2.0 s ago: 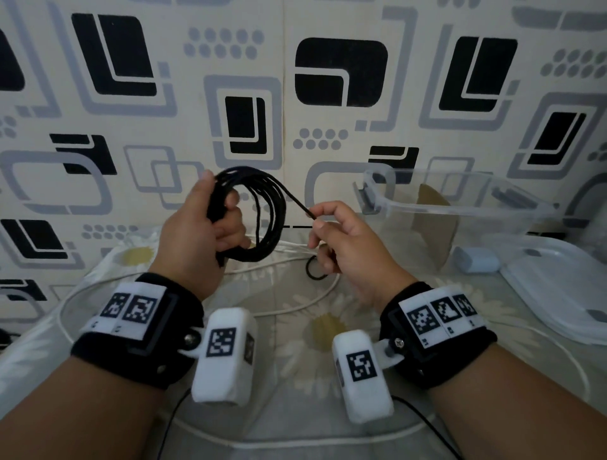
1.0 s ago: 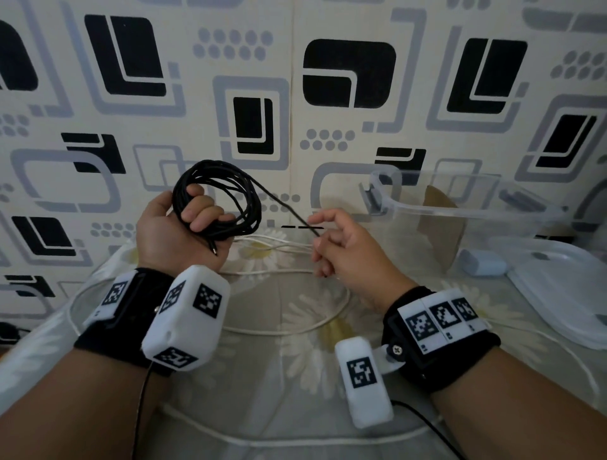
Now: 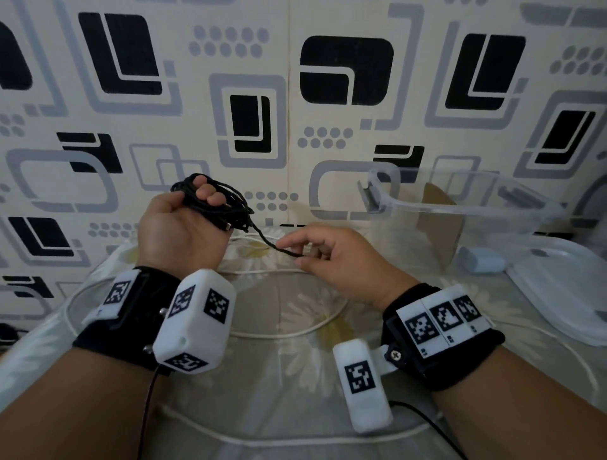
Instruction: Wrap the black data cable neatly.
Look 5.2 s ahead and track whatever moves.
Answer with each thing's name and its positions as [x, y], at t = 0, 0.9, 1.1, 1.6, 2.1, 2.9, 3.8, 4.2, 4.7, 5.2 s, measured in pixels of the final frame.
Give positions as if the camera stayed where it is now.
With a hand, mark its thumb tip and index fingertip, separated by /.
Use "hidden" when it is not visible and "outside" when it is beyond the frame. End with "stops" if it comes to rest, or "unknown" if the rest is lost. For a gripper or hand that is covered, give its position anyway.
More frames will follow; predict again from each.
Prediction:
black data cable: [214, 204] [281, 219] [291, 225] [260, 224] [272, 238] [284, 249] [294, 247] [289, 250] [286, 259] [285, 255]
left hand: [192, 192]/[204, 181] [282, 228]/[298, 219] [291, 209]/[291, 244] [234, 179]/[275, 210] [244, 187]/[283, 220] [261, 199]/[303, 236] [301, 234]/[300, 235] [294, 232]/[294, 221] [287, 230]/[290, 214] [284, 217]/[292, 199]
right hand: [294, 260]/[274, 244] [292, 241]/[304, 230] [291, 232]/[310, 223] [320, 204]/[336, 176] [300, 221]/[307, 198] [306, 219]/[308, 190] [303, 223]/[303, 213] [302, 220]/[305, 205] [299, 224]/[304, 218] [303, 223]/[316, 204]

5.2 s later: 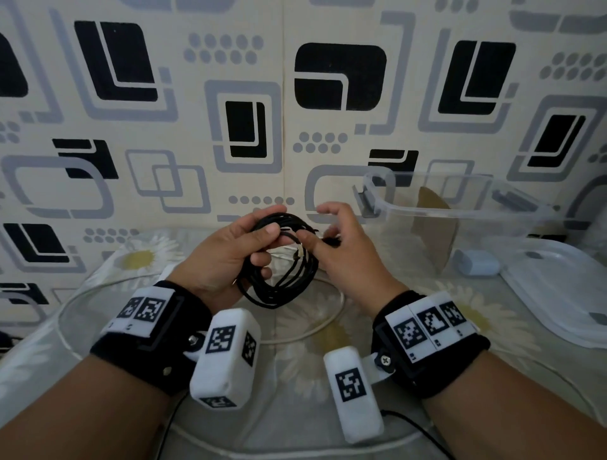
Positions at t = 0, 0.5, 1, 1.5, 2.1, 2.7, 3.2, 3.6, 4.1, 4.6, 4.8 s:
black data cable: [280, 260] [279, 254] [282, 256] [285, 257] [281, 270] [276, 262] [281, 254] [295, 255] stops
left hand: [278, 222]/[287, 204] [273, 220]/[286, 202] [274, 221]/[287, 207] [278, 225]/[291, 210] [299, 243]/[302, 228] [273, 221]/[286, 217] [267, 212]/[285, 205] [278, 224]/[266, 190] [278, 231]/[281, 203] [275, 241]/[288, 220] [274, 239]/[284, 217]
right hand: [298, 228]/[312, 209] [301, 225]/[306, 237] [312, 207]/[310, 225] [327, 199]/[321, 217] [336, 195]/[329, 208] [327, 205]/[325, 199] [293, 240]/[287, 241] [306, 223]/[302, 236] stops

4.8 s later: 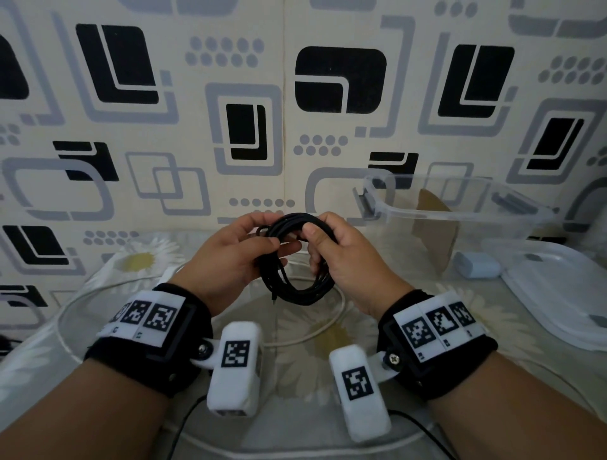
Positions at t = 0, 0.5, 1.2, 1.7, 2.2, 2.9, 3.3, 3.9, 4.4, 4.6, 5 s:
black data cable: [296, 258] [295, 251] [290, 253] [287, 251] [284, 243] [273, 229] [286, 218] [287, 218] [292, 193] [300, 172] [368, 115]
left hand: [275, 242]/[285, 219] [282, 245]/[280, 207] [269, 230]/[276, 204] [280, 238]/[276, 198] [266, 221]/[265, 188] [248, 209]/[248, 182] [268, 215]/[270, 203] [270, 225]/[275, 217] [274, 199]/[278, 196] [276, 177]/[283, 177] [300, 121]/[305, 124]
right hand: [302, 223]/[302, 235] [304, 222]/[296, 238] [288, 243]/[302, 208] [294, 234]/[309, 245] [313, 215]/[323, 230] [288, 247]/[290, 245] [304, 235]/[304, 231] [312, 222]/[308, 222] [319, 199]/[318, 203] [329, 179]/[327, 183] [398, 118]/[395, 130]

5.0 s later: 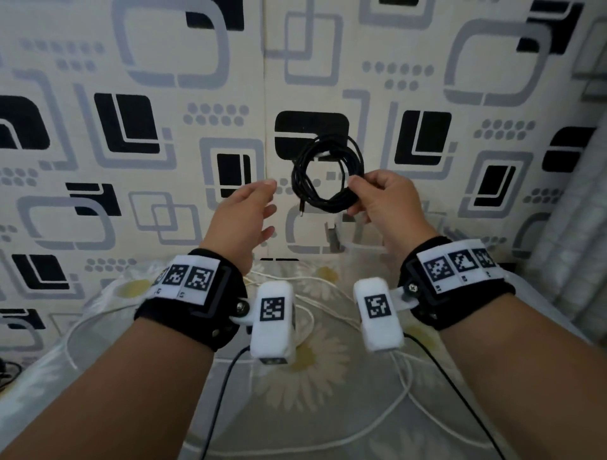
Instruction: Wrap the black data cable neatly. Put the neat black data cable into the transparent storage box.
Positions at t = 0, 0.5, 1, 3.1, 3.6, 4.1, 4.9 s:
black data cable: [327, 174] [375, 174] [381, 222] hidden [369, 268] stops
left hand: [273, 180]/[278, 180] [330, 194]/[326, 193] [353, 209]/[346, 204] [348, 221]/[345, 213] stops
right hand: [350, 176]/[349, 184] [394, 170]/[400, 182] [385, 210]/[400, 212] unknown

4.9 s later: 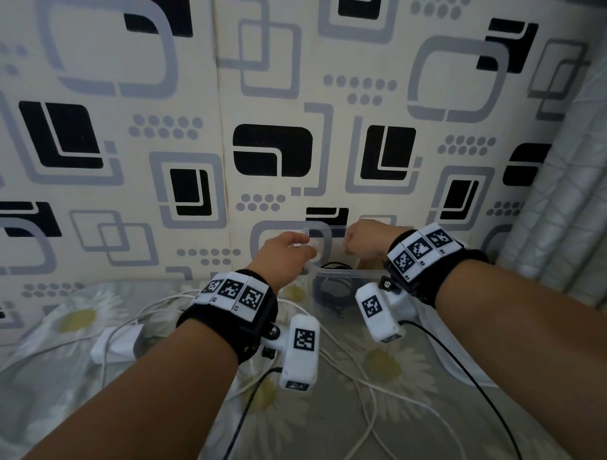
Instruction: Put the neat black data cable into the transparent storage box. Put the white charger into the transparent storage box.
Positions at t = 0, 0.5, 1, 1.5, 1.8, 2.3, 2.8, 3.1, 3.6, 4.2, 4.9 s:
white charger: [119, 344] [119, 344] [119, 344] [119, 344] [119, 344] [120, 344] [121, 344] [125, 343] [174, 334] [233, 288] [347, 249]
left hand: [311, 242]/[309, 232] [314, 243]/[312, 232] [314, 247]/[312, 236] [293, 234]/[290, 224] [243, 229]/[242, 219] [143, 286]/[146, 285] [133, 346]/[128, 319] [132, 363]/[132, 327] [174, 315]/[167, 315] [231, 271]/[229, 282] [345, 233]/[339, 250]
right hand: [352, 245]/[353, 250] [363, 250]/[366, 250] [363, 260]/[373, 264] [348, 229]/[366, 234] [303, 218]/[322, 223] [193, 277]/[207, 285] [143, 351]/[156, 331] [138, 344]/[153, 329] [174, 320]/[178, 316] [236, 270]/[232, 264] [337, 264]/[335, 225]

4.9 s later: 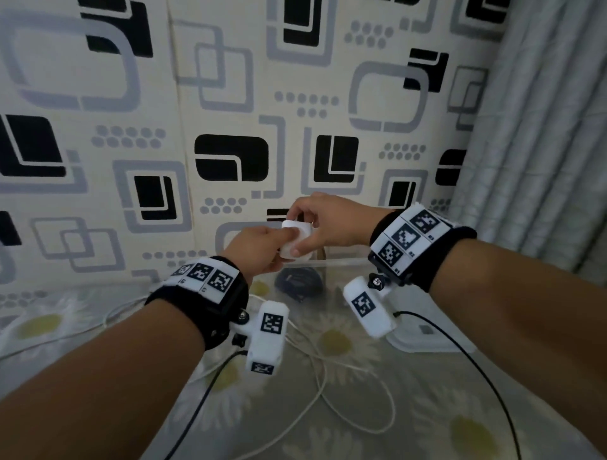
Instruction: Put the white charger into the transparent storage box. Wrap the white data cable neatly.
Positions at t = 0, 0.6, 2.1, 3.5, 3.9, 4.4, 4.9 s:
white charger: [297, 240] [342, 234] hidden [344, 280] [344, 280] hidden hidden
left hand: [297, 227]/[293, 242] [306, 211]/[301, 220] [272, 267]/[272, 238] [265, 238]/[265, 233] [221, 264]/[220, 267] [205, 378]/[200, 373] [216, 357]/[219, 359]
right hand: [289, 253]/[288, 221] [335, 237]/[338, 217] [351, 277]/[339, 253] [311, 248]/[333, 259] [310, 249]/[325, 266] [248, 243]/[275, 258] [227, 339]/[233, 318]

